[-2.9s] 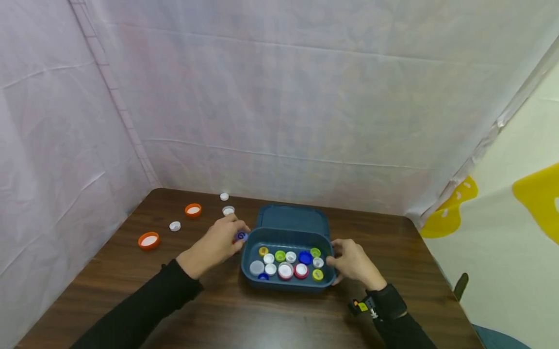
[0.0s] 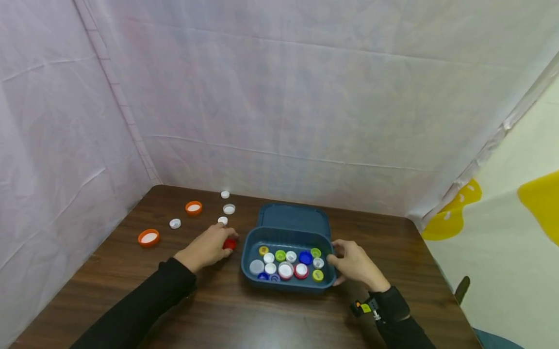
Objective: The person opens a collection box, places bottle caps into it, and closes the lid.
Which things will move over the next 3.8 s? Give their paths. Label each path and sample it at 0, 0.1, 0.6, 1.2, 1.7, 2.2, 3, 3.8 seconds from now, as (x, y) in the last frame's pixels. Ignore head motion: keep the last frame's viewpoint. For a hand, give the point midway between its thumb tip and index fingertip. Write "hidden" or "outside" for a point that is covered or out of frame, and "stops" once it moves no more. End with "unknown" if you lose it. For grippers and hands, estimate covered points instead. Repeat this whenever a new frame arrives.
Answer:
red bottle cap: (230, 244) (229, 242) (229, 242) (248, 234) (263, 249) (265, 261) stops
left hand: (234, 245) (233, 245) (233, 243) (253, 237) (267, 254) (269, 256) (253, 234) (209, 209)

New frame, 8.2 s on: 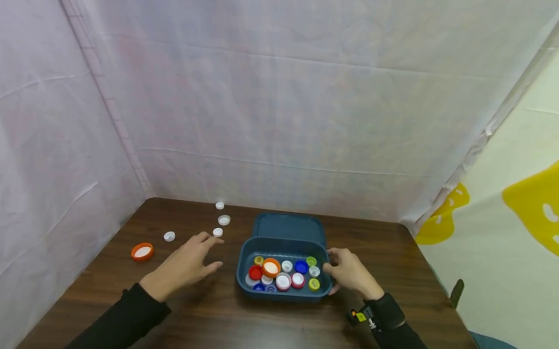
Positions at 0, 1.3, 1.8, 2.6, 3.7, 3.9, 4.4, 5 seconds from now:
white bottle cap: hidden (188, 265) (217, 247) (256, 246) (252, 258) stops
left hand: (222, 255) (194, 266) (222, 249) (259, 250) (252, 227) (246, 221) (238, 223) (231, 228)

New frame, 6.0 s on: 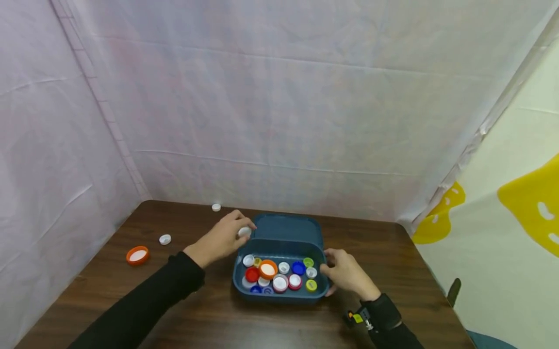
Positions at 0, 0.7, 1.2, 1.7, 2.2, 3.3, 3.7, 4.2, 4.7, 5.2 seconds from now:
wide white bottle cap: (245, 232) (276, 254) (279, 259) stops
small white bottle cap: (214, 235) (214, 235) (214, 235) (214, 235) (214, 235) (216, 234) (221, 231) (246, 229) (284, 260) (289, 273)
left hand: (251, 234) (281, 252) (277, 245) (249, 227) (226, 228) (218, 237) (224, 234) (251, 234) (286, 266) (292, 277)

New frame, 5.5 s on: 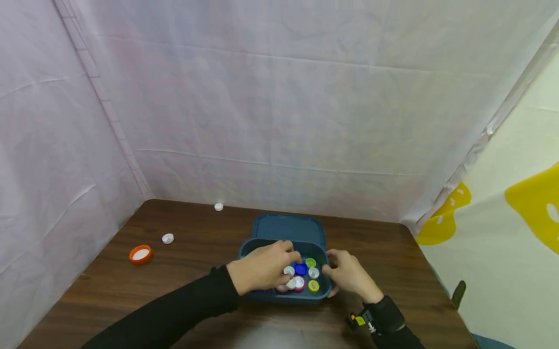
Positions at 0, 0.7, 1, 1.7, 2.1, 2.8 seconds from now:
small white bottle cap: (218, 207) (218, 207) (218, 207) (218, 207) (218, 212) (217, 222)
left hand: (294, 270) (263, 223) (245, 215) (231, 214) (224, 216) (219, 224)

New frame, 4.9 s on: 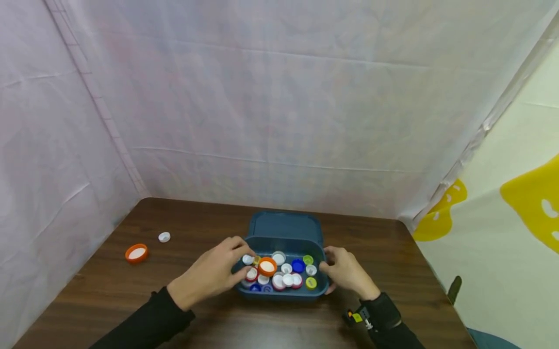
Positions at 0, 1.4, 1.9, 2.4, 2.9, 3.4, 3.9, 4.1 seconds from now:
large orange cap with white liner: (136, 253) (149, 253) (151, 253) (174, 240) (229, 241) (285, 260) (301, 278) (304, 287)
left hand: (250, 265) (152, 253) (150, 253) (177, 239) (234, 242) (287, 263) (302, 273) (302, 272)

